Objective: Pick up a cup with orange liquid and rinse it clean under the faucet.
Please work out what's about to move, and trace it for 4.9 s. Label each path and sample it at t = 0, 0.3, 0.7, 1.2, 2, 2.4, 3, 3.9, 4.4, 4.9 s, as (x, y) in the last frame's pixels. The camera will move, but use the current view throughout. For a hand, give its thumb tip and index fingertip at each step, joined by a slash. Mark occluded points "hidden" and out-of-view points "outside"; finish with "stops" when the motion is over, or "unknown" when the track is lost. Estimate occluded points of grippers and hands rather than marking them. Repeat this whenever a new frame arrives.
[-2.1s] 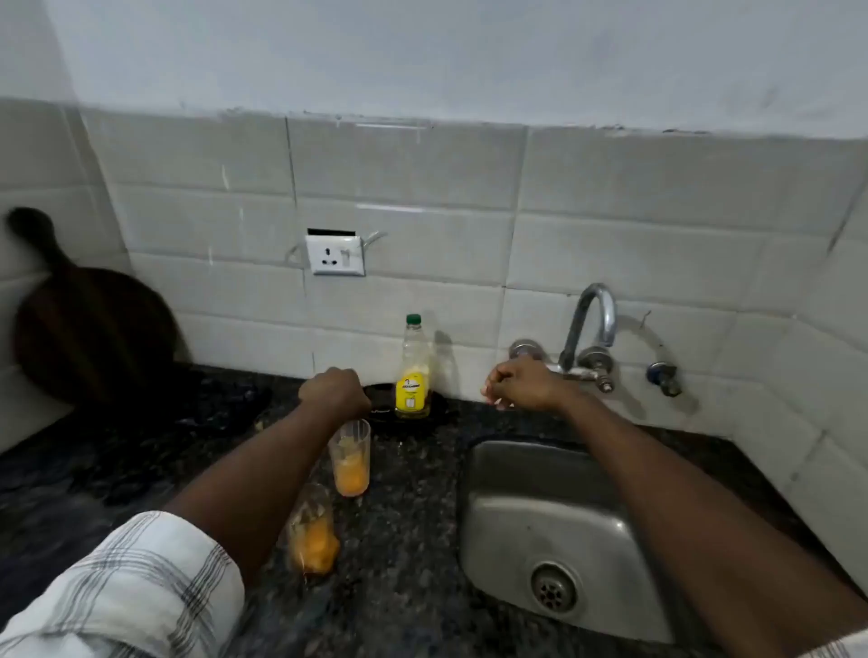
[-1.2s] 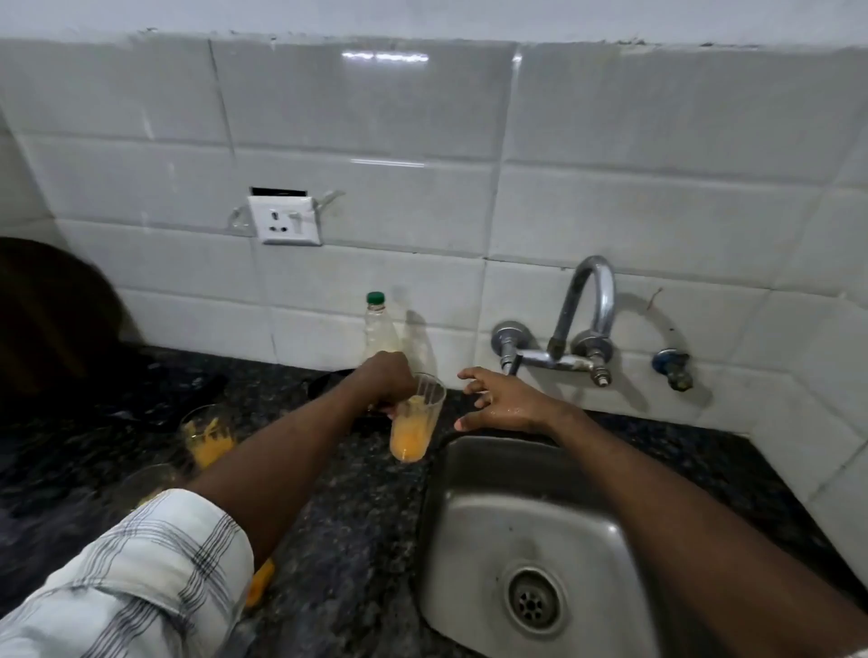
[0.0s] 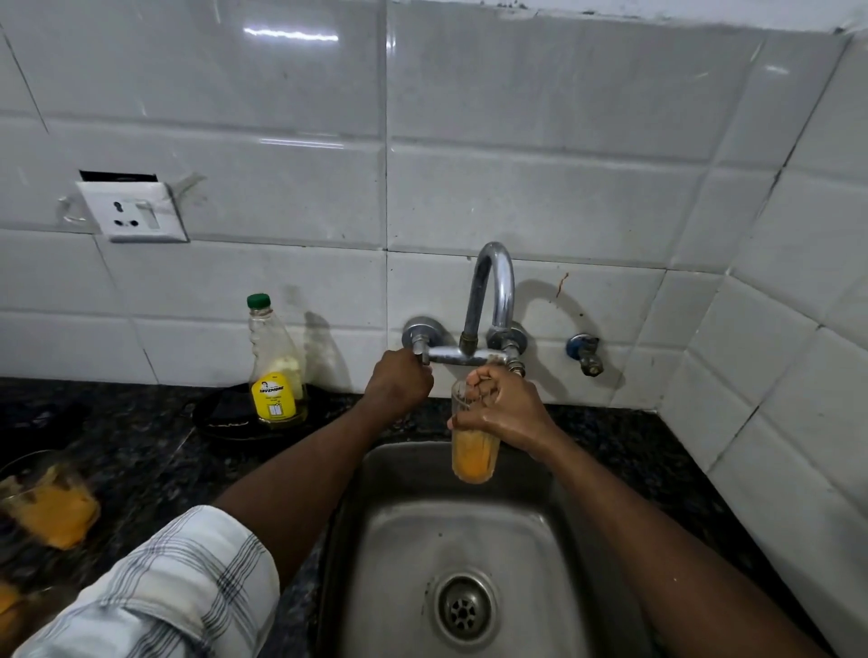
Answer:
clear drinking glass: (475, 434) (471, 436) (474, 439) (472, 433) (462, 429) (464, 434) (459, 424) (454, 428) (459, 415) (455, 424)
left hand: (424, 366)/(414, 381) (423, 359)/(422, 385) (439, 382)/(426, 419) (454, 414)/(498, 447) (438, 408)/(457, 429) (445, 409)/(454, 432) (431, 385)/(437, 407) (437, 404)/(445, 429) (431, 383)/(442, 405) (423, 397)/(437, 422)
right hand: (450, 425)/(467, 382) (448, 425)/(464, 383) (449, 427)/(466, 387) (451, 409)/(470, 377) (501, 449)/(448, 440) (490, 472)/(445, 440) (485, 453)/(440, 433) (481, 454)/(445, 439) (483, 432)/(450, 423) (490, 454)/(438, 444)

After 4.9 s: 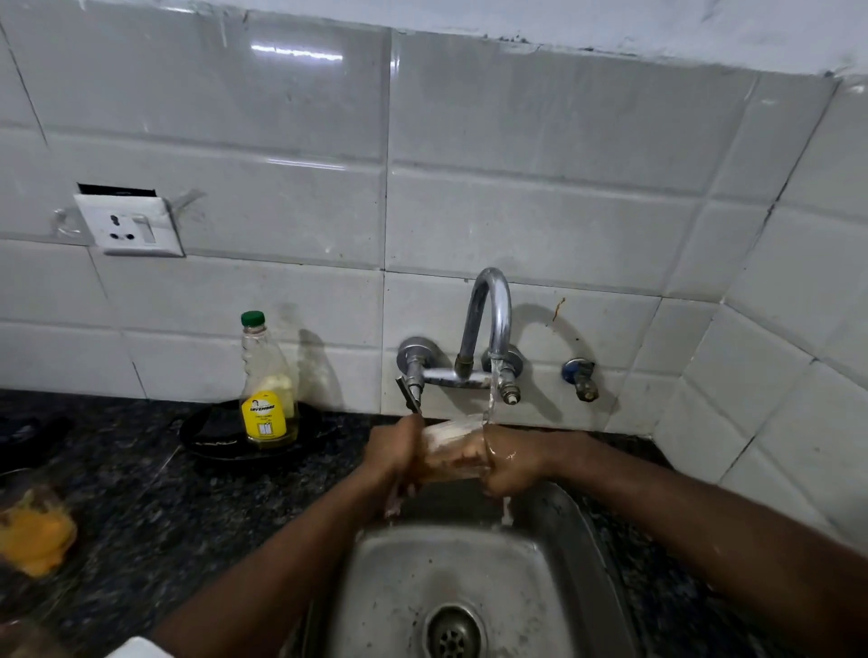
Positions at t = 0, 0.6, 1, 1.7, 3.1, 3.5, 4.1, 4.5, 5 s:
clear drinking glass: (449, 450) (453, 440) (453, 446) (451, 436) (454, 424) (452, 430) (461, 423) (460, 420) (456, 429)
left hand: (417, 421)/(431, 448) (418, 406)/(425, 426) (428, 412)/(433, 441) (410, 412)/(424, 431) (417, 390)/(426, 413) (421, 396)/(427, 418) (424, 392)/(432, 409) (427, 381)/(433, 402) (434, 397)/(440, 420)
right hand: (484, 483)/(431, 471) (468, 476)/(441, 461) (484, 478)/(439, 465) (487, 458)/(447, 454) (485, 453)/(448, 441) (483, 464)/(443, 448) (496, 455)/(451, 444) (489, 451)/(452, 435) (487, 450)/(459, 447)

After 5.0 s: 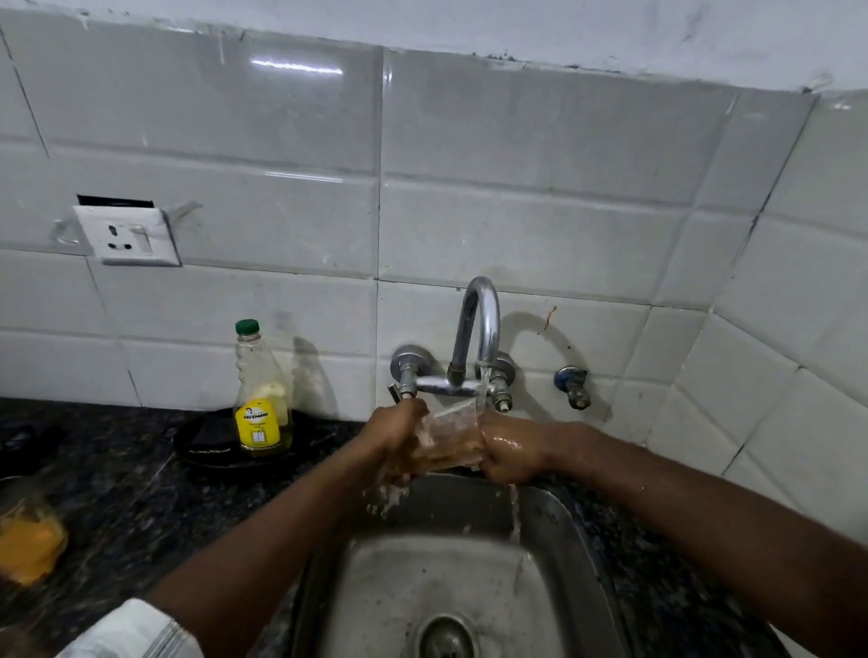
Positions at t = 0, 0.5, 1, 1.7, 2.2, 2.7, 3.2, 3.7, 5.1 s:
clear drinking glass: (446, 437) (451, 425) (442, 435) (440, 435) (443, 428) (448, 419) (447, 432) (450, 420) (446, 423)
left hand: (424, 405)/(431, 428) (410, 388)/(420, 410) (399, 408)/(415, 428) (422, 405)/(436, 434) (413, 389)/(425, 412) (420, 384)/(427, 404) (420, 390)/(423, 421) (421, 390)/(427, 409) (413, 388)/(420, 409)
right hand: (476, 458)/(449, 454) (474, 465)/(436, 449) (449, 390)/(438, 418) (457, 383)/(455, 418) (473, 377)/(459, 411) (477, 376)/(460, 407) (467, 399)/(449, 424) (469, 370)/(458, 403) (462, 379)/(453, 405)

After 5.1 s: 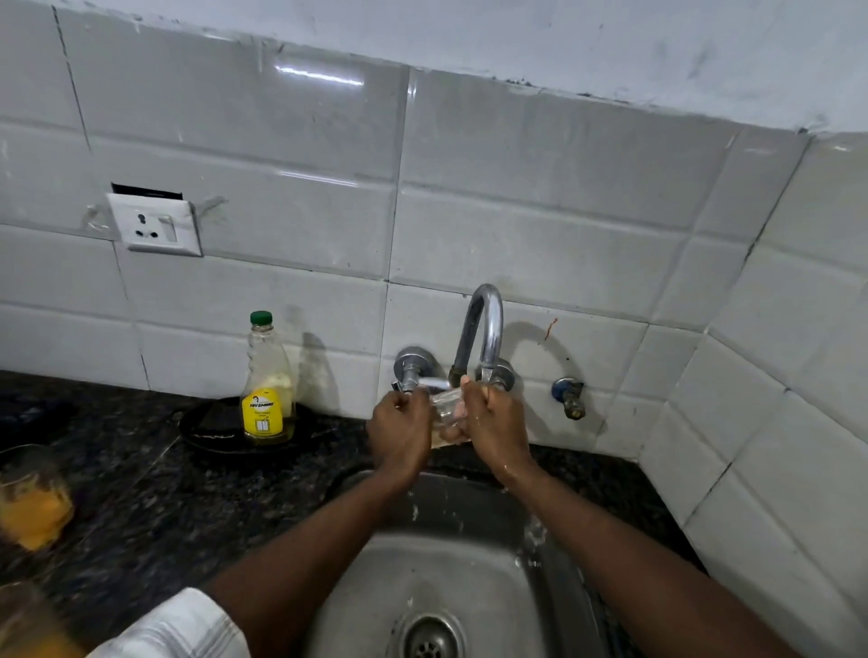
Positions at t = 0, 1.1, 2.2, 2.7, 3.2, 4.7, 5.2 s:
clear drinking glass: (446, 419) (446, 420) (449, 428) (452, 429) (471, 434) (468, 451) (471, 428)
left hand: (417, 385)/(422, 405) (414, 395)/(421, 411) (422, 385)/(412, 416) (437, 382)/(433, 409) (462, 386)/(457, 408) (450, 423)/(488, 463) (445, 397)/(452, 412)
right hand: (464, 378)/(454, 403) (461, 373)/(454, 401) (454, 463)/(485, 389) (459, 453)/(454, 395) (470, 464)/(464, 412) (443, 420)/(456, 403) (477, 393)/(485, 395)

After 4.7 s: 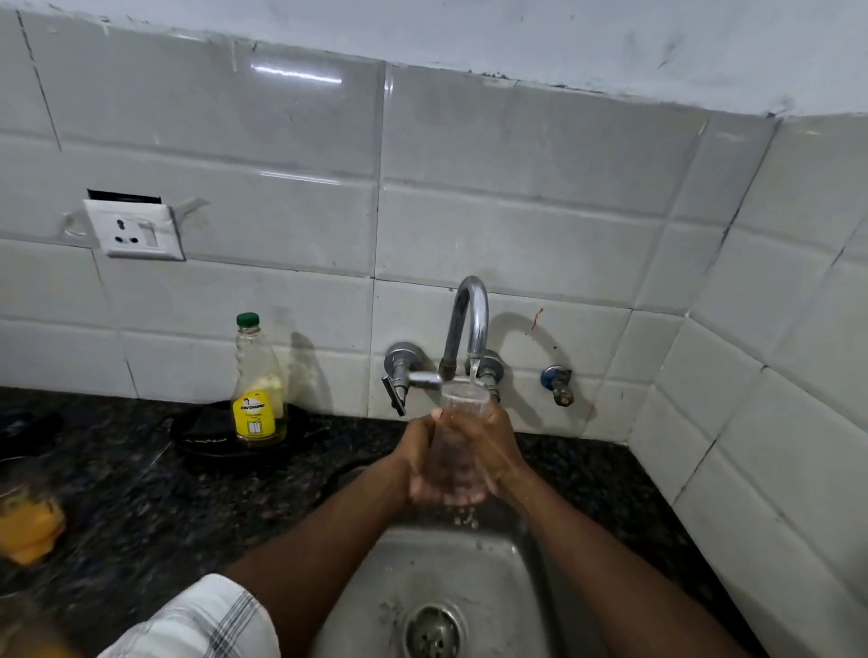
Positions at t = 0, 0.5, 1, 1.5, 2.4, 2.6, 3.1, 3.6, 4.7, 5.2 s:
clear drinking glass: (460, 441) (462, 418) (451, 425) (460, 445) (461, 435) (465, 445) (462, 454) (465, 426) (462, 448) (442, 433)
left hand: (441, 415)/(480, 451) (434, 389)/(443, 403) (418, 391)/(407, 409) (464, 395)/(452, 409) (469, 407)/(460, 402) (468, 392)/(457, 415) (422, 420)/(436, 448) (435, 427)/(451, 474) (479, 402)/(461, 389) (428, 384)/(424, 400)
right hand: (433, 411)/(446, 394) (466, 383)/(475, 385) (438, 438)/(466, 396) (458, 469)/(467, 408) (452, 484)/(455, 425) (450, 475)/(468, 408) (426, 462)/(472, 392) (428, 421)/(484, 366) (474, 441)/(460, 437) (443, 478)/(413, 437)

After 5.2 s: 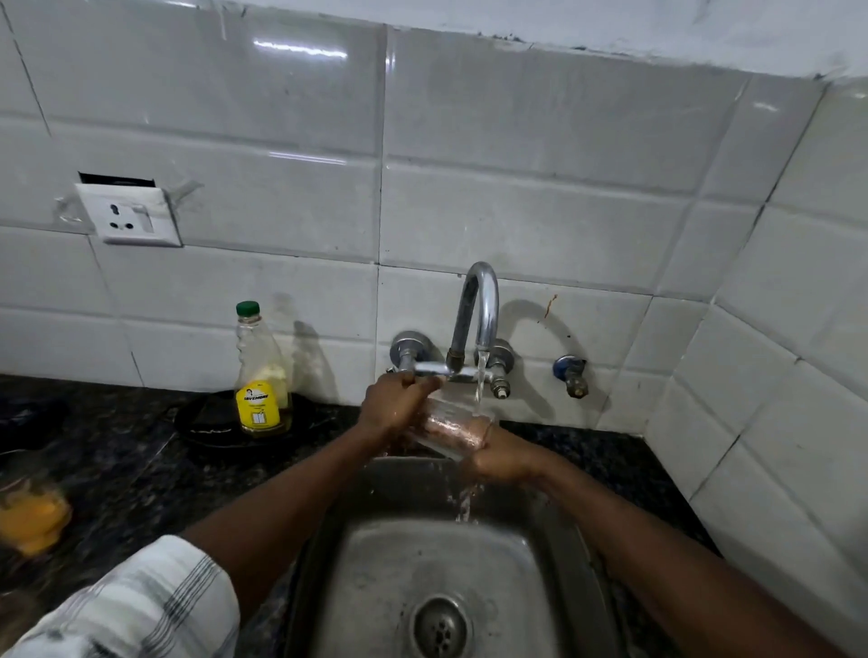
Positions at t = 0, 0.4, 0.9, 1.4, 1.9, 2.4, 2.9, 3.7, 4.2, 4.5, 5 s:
clear drinking glass: (449, 429) (439, 418) (434, 435) (436, 438) (475, 413) (473, 451) (452, 451) (466, 431) (465, 424) (462, 428) (444, 473)
metal faucet lever handle: (398, 384) (398, 384) (398, 384) (398, 384) (398, 384) (398, 384) (398, 384) (405, 366) (405, 386) stops
left hand: (435, 377)/(431, 393) (408, 376)/(414, 397) (408, 405)/(416, 427) (407, 423)/(419, 438) (426, 448)/(444, 481) (449, 411)/(451, 433) (433, 397)/(424, 423) (405, 365)/(398, 378) (409, 403)/(403, 415) (434, 410)/(466, 431) (444, 403)/(421, 423)
right hand: (451, 476)/(419, 432) (458, 455)/(408, 424) (455, 454)/(412, 438) (462, 462)/(425, 450) (468, 423)/(481, 427) (482, 440)/(477, 439) (477, 441)/(462, 444) (477, 431)/(471, 428) (477, 417)/(470, 412) (485, 422)/(478, 419) (446, 499)/(465, 430)

